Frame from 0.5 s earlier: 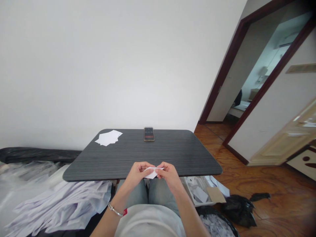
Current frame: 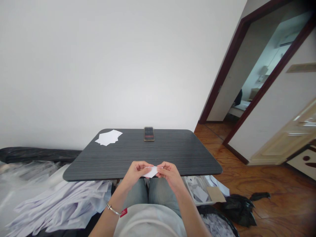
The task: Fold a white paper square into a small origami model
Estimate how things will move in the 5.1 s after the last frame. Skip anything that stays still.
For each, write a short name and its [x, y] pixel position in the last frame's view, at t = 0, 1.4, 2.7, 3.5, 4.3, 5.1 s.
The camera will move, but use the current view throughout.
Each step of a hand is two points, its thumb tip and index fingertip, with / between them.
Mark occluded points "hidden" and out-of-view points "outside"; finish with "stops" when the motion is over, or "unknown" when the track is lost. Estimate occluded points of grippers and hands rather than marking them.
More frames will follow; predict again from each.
folded white origami paper: [152, 172] [153, 171] [152, 169] [152, 166] stops
left hand: [153, 170]/[154, 168] [151, 170]/[152, 170] [152, 168]/[150, 165] [151, 162]/[149, 167] [151, 163]/[151, 168] [150, 160]/[147, 163]

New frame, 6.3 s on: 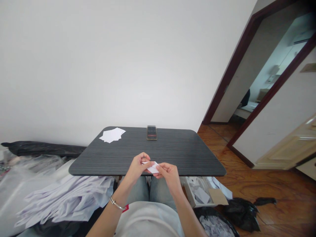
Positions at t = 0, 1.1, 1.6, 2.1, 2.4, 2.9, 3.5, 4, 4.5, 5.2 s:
right hand: [156, 166]/[154, 167] [160, 164]/[158, 163] [162, 163]/[159, 161] [162, 163]/[160, 165] [162, 164]/[159, 166] [163, 163]/[159, 164] [159, 165]/[157, 168] [161, 164]/[158, 168] [163, 162]/[160, 167] [160, 164]/[161, 164]

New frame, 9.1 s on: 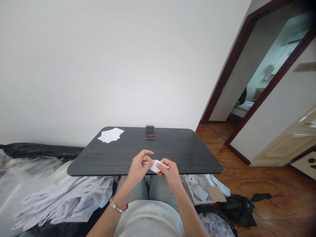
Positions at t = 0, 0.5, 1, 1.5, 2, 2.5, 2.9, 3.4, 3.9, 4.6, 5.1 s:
folded white origami paper: [156, 166] [156, 166] [153, 164] [151, 163] [152, 163] [154, 164] [156, 159] stops
left hand: [155, 160]/[153, 155] [154, 160]/[153, 154] [153, 161]/[150, 153] [149, 159]/[146, 151] [149, 159]/[147, 151] [153, 159]/[151, 153] [154, 165]/[153, 152] [156, 165]/[156, 165] stops
right hand: [157, 164]/[158, 168] [157, 164]/[158, 169] [159, 164]/[159, 167] [160, 163]/[159, 167] [156, 169]/[156, 160] [156, 170]/[155, 169] [160, 166]/[160, 165] [159, 166]/[158, 166] [159, 166]/[158, 167] stops

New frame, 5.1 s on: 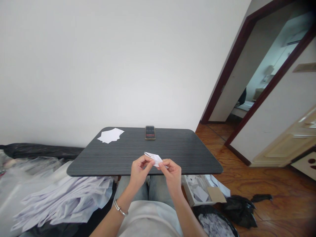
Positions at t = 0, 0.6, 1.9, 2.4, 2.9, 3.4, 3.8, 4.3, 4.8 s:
left hand: [155, 161]/[154, 165] [155, 161]/[153, 159] [156, 164]/[156, 166] [156, 164]/[157, 166] [157, 163]/[154, 165] [157, 164]/[152, 163] [155, 161]/[147, 162] [155, 161]/[153, 154] [155, 162]/[150, 150]

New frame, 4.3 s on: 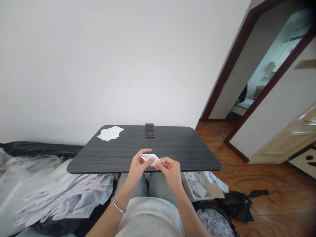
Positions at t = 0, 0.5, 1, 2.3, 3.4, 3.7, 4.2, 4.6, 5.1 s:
left hand: [155, 159]/[152, 151] [155, 159]/[149, 147] [153, 158]/[147, 146] stops
right hand: [156, 163]/[157, 165] [157, 161]/[158, 163] [157, 162]/[158, 163] [159, 161]/[159, 164] [159, 160]/[157, 165] [162, 157]/[157, 162] [158, 161]/[157, 166] [161, 160]/[157, 165] [161, 159]/[157, 165]

